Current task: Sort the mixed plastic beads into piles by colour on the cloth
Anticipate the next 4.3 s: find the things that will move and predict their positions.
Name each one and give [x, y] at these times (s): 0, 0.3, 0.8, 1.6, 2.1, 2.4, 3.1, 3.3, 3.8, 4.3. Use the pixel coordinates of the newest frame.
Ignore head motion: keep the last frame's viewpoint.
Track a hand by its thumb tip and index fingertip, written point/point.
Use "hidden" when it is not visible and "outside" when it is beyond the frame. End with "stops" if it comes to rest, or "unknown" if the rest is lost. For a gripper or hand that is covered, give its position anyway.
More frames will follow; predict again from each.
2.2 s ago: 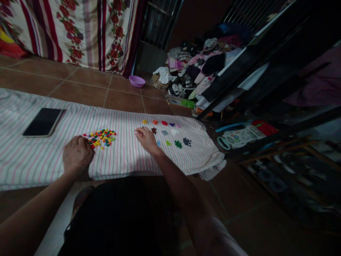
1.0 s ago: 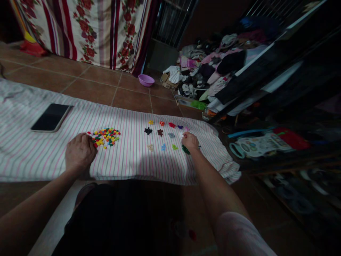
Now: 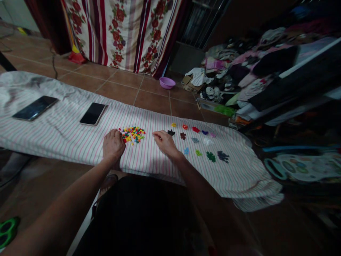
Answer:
lime green bead: hidden hidden [143, 140] [178, 158] [200, 157] [200, 156] hidden hidden hidden hidden
right hand: [156, 137]/[152, 135] [145, 139]/[140, 136] [144, 142]/[142, 140] [182, 162]/[177, 159] [202, 159]/[201, 156] [200, 158]/[200, 155] [185, 152]/[182, 149] [165, 149]/[161, 147] [146, 142]/[142, 138] [142, 140]/[140, 140]

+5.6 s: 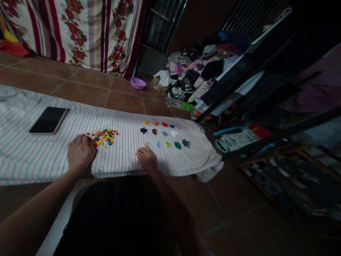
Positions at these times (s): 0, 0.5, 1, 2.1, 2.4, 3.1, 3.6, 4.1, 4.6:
lime green bead: [137, 153] [169, 148] [170, 146] hidden hidden hidden hidden hidden hidden
tan bead: hidden hidden hidden hidden hidden [111, 135] [114, 138] [121, 142] [145, 140]
right hand: [138, 153]/[136, 154] [170, 150]/[167, 147] [172, 150]/[170, 146] [123, 133]/[118, 132] [123, 137]/[118, 136] [111, 136]/[109, 136] [115, 139]/[113, 138] [122, 144]/[120, 144] [146, 142]/[144, 144]

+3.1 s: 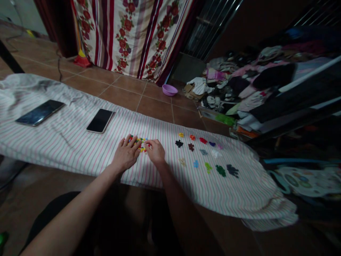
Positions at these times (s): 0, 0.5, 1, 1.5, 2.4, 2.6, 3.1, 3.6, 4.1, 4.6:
tan bead: [145, 143] [149, 147] [155, 153] [180, 156] [179, 157] stops
left hand: [139, 150]/[141, 142] [145, 157]/[142, 143] [147, 154]/[145, 140] stops
right hand: [145, 144]/[144, 143] [149, 148]/[148, 146] [156, 156]/[154, 155] [182, 159]/[179, 160] [180, 162]/[178, 158] [180, 162]/[178, 157] [179, 162]/[180, 159] [178, 161]/[179, 158] [179, 161]/[178, 158] [179, 161]/[176, 158]

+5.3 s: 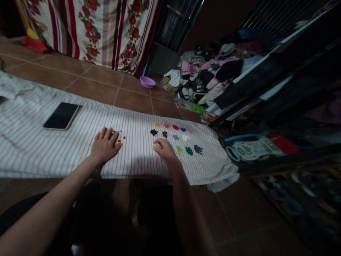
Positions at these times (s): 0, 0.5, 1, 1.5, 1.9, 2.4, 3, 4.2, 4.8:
red bead: [125, 137] [125, 137] [125, 137] [125, 137] [125, 137] [124, 137] [124, 139] [162, 129] [180, 128]
left hand: [120, 143]/[118, 133] [120, 143]/[118, 133] [120, 143]/[118, 134] [120, 142]/[119, 134] [114, 140]/[119, 135] [113, 140]/[114, 134] [116, 143]/[115, 135] [123, 140]/[119, 130] [122, 140]/[119, 130]
right hand: [154, 148]/[154, 145] [155, 147]/[154, 145] [155, 150]/[153, 146] [155, 143]/[154, 145] [135, 142]/[132, 140] [124, 140]/[121, 137] [127, 140]/[122, 141] [162, 131]/[160, 131] [181, 130]/[179, 129]

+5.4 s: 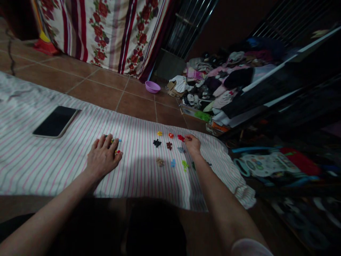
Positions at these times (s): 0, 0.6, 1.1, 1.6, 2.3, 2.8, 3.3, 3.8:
red bead: [118, 151] [118, 151] [120, 152] [124, 152] [157, 141] [184, 139] stops
left hand: [120, 151]/[118, 140] [108, 152]/[112, 141] [114, 156]/[110, 141] [116, 156]/[115, 142] [115, 152]/[115, 142] stops
right hand: [186, 139]/[184, 138] [133, 147]/[128, 146] [120, 153]/[118, 152] [124, 155]/[122, 154] [158, 143]/[156, 141] [186, 141]/[184, 139] stops

